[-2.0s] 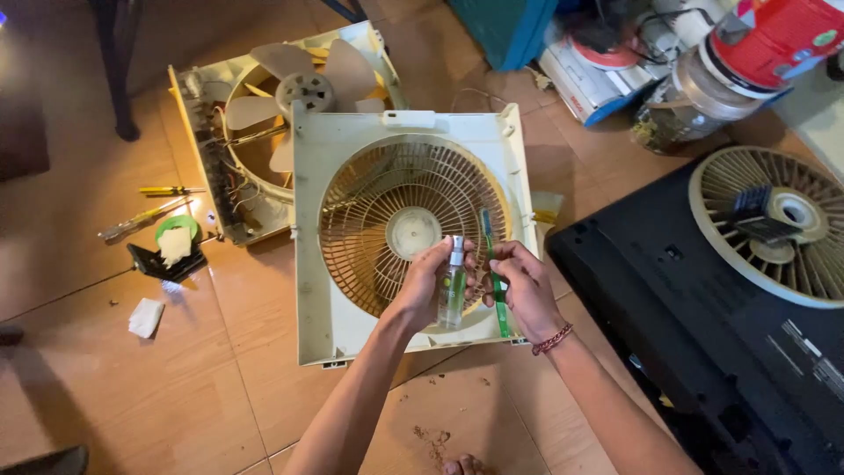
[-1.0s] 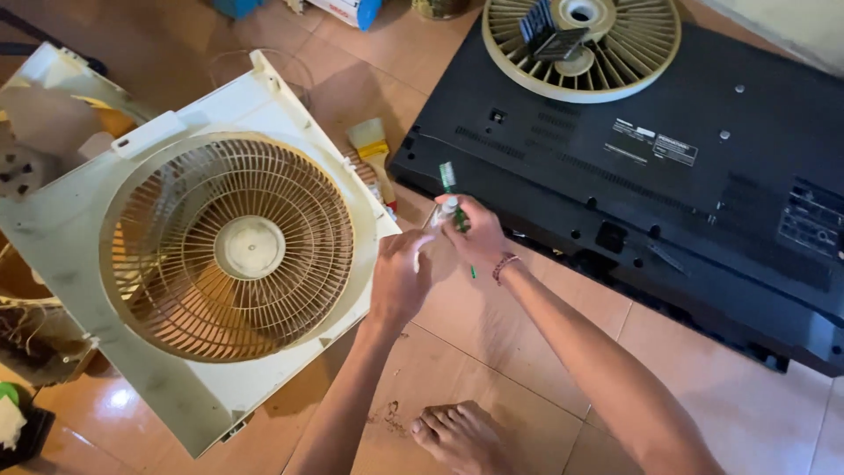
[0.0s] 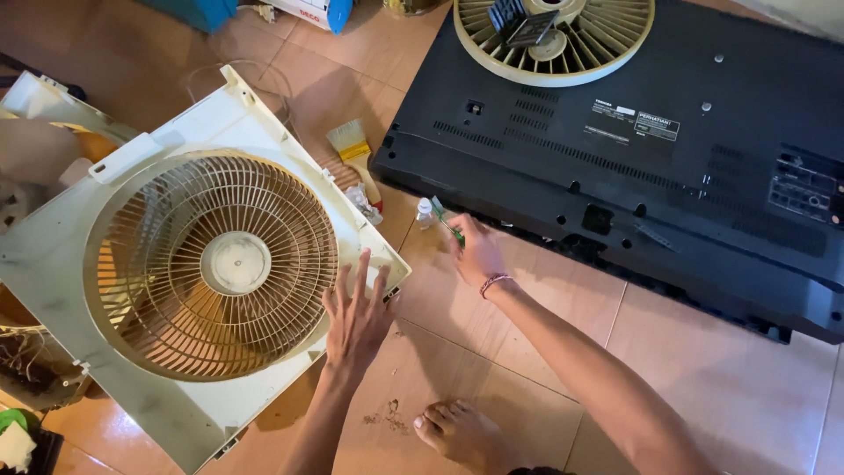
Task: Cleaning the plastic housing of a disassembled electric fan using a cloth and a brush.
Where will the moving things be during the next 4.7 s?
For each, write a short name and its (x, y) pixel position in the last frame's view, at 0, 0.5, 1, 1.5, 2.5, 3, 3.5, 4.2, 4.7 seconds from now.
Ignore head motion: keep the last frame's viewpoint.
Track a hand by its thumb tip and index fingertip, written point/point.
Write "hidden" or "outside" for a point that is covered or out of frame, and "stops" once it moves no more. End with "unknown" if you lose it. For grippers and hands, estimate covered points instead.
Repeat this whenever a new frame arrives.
white fan housing with round grille: (236, 263) (236, 263) (236, 263) (238, 258) (240, 265) (221, 251) (235, 249) (232, 239) (209, 256)
green toothbrush: (455, 232) (445, 208) (477, 241) stops
crumpled white wiping cloth: (361, 202) (361, 202) (361, 202) (347, 182) (183, 232) (213, 278) (167, 245) (243, 303) (167, 274)
left hand: (397, 298)/(385, 269) (394, 304)/(382, 276) (395, 306)/(376, 279) (395, 306)/(375, 281) (334, 357)/(285, 332) (321, 344)/(274, 340) (335, 337)/(291, 332) (318, 310)/(298, 313) (329, 299)/(288, 305)
right hand: (453, 239)/(451, 227) (455, 205)/(457, 206) (372, 189)/(358, 175) (372, 195)/(365, 197) (293, 199)/(289, 201) (322, 230)/(321, 232) (287, 189)/(276, 186) (339, 255)/(340, 255) (283, 202)/(282, 204)

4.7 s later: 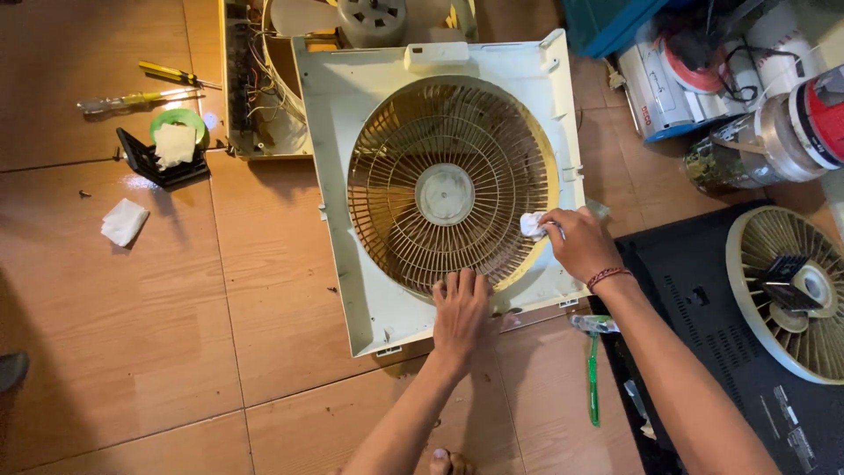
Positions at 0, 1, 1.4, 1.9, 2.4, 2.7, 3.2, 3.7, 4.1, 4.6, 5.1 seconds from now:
white fan housing with round grille: (444, 194) (458, 196) (473, 199) (467, 192) (471, 195) (468, 195) (470, 197) stops
crumpled white wiping cloth: (533, 224) (533, 248) (531, 268) (539, 253) (544, 261) (542, 260) (535, 271) (509, 279) (539, 262) (540, 269) (536, 272)
left hand: (507, 319)/(484, 294) (444, 335)/(453, 329) (447, 326)/(452, 327) (467, 332)/(474, 326) (462, 336)/(504, 309) (482, 323)/(498, 313) (484, 323)/(503, 303) (480, 325)/(500, 303) (446, 332)/(472, 289) (396, 282)/(339, 240) (388, 277)/(358, 242)
right hand: (550, 228)/(545, 226) (554, 272)/(533, 255) (558, 286)/(534, 270) (558, 256)/(543, 249) (561, 264)/(545, 261) (561, 264)/(543, 258) (558, 279)/(538, 272) (534, 289)/(515, 281) (560, 274)/(543, 268) (567, 280)/(543, 268) (562, 281)/(538, 270)

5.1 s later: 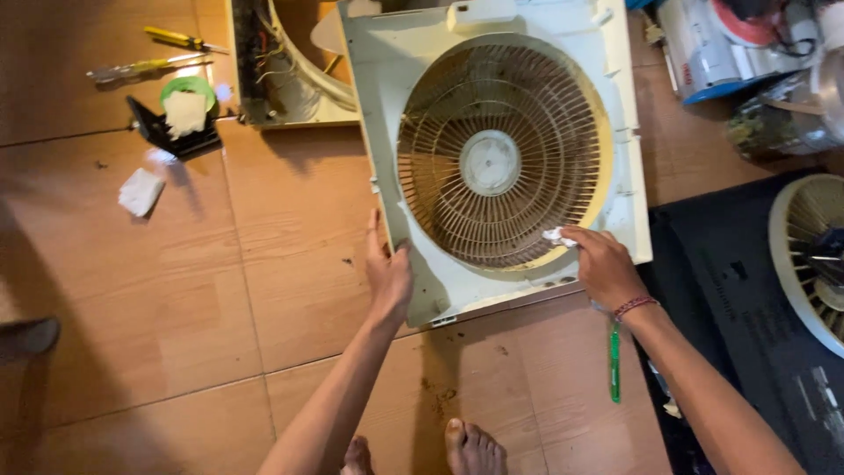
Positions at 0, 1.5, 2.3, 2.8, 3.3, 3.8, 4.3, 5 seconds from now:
crumpled white wiping cloth: (558, 236) (517, 236) (463, 257) (492, 267) (461, 273) (433, 259) (415, 236) (434, 65)
left hand: (404, 243)/(371, 205) (403, 237)/(378, 201) (399, 243)/(377, 213) (403, 238)/(377, 205) (397, 241)/(388, 224) (394, 239)/(388, 229) (395, 240)/(387, 231) (390, 237)/(381, 231)
right hand: (586, 246)/(560, 234) (538, 256)/(518, 234) (482, 267)/(457, 251) (512, 270)/(495, 272) (472, 272)/(454, 266) (443, 260)/(427, 250) (424, 235)/(410, 227) (435, 75)/(442, 62)

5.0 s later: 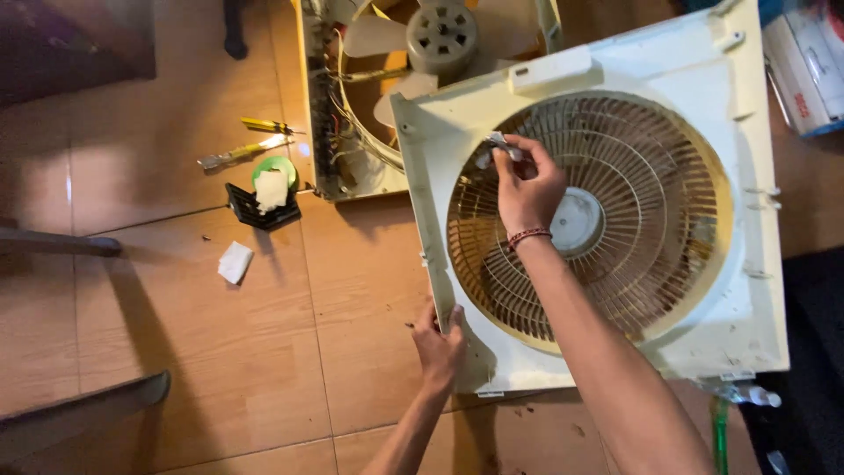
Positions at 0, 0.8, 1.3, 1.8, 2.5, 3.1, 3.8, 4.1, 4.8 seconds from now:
crumpled white wiping cloth: (498, 145) (456, 252) (463, 190) (473, 274) (464, 260) (469, 252) (504, 321) (538, 277) (550, 196)
right hand: (500, 154)/(507, 141) (465, 253)/(454, 245) (465, 200)/(461, 190) (483, 282)/(476, 280) (475, 268)/(464, 263) (483, 260)/(467, 255) (523, 327)/(512, 333) (552, 284)/(541, 279) (554, 202)/(547, 183)

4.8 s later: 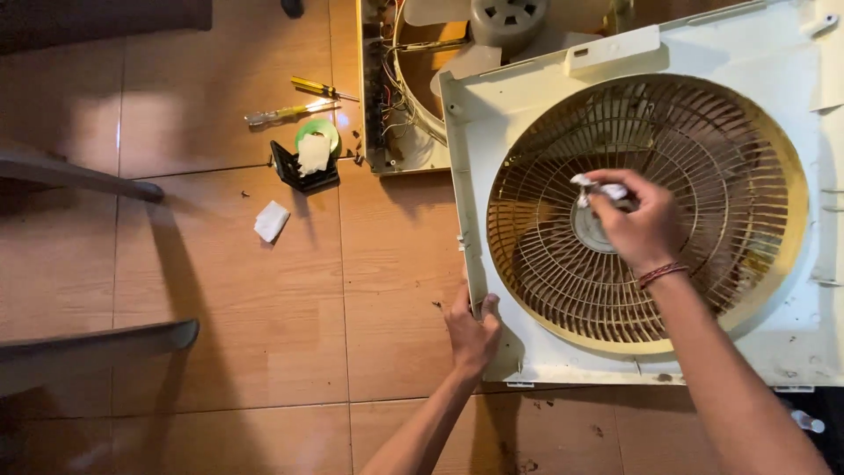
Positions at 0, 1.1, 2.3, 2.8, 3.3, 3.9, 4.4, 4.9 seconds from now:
white fan housing with round grille: (609, 218) (604, 216) (611, 210) (609, 209) (614, 210) stops
crumpled white wiping cloth: (596, 189) (618, 89) (558, 114) (518, 288) (635, 145) (616, 80) (739, 98) (726, 114)
left hand: (489, 302)/(486, 286) (486, 307)/(484, 295) (482, 304)/(467, 260) (485, 302)/(473, 267) (489, 299)/(475, 259) (492, 292)/(482, 263) (489, 293)/(489, 281) (499, 295)/(471, 246)
right hand: (599, 195)/(595, 175) (608, 95)/(615, 77) (551, 131)/(551, 122) (529, 299)/(518, 291) (637, 149)/(639, 138) (641, 74)/(633, 77) (754, 106)/(757, 105) (733, 122)/(735, 118)

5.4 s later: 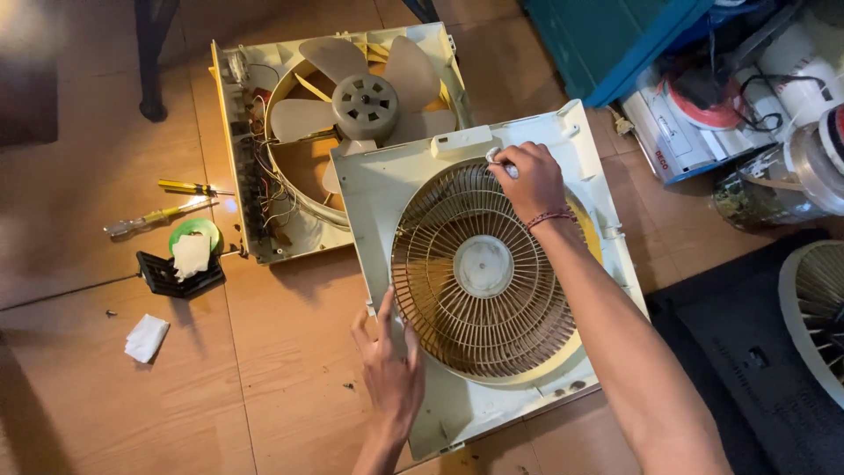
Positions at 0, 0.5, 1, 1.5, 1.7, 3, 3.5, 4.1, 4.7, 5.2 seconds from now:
white fan housing with round grille: (483, 265) (484, 269) (485, 273) (478, 277) (476, 280) (489, 301) (481, 288) (487, 293) stops
crumpled white wiping cloth: (498, 160) (559, 189) (574, 210) (574, 227) (586, 258) (563, 366) (570, 326) (571, 343) (501, 403) (427, 390)
right hand: (494, 168)/(498, 163) (559, 193)/(563, 196) (566, 214)/(573, 217) (579, 226)/(585, 230) (587, 262)/(594, 269) (568, 366)/(561, 367) (579, 333)/(572, 328) (574, 349)/(572, 339) (514, 409)/(500, 399) (441, 391)/(443, 402)

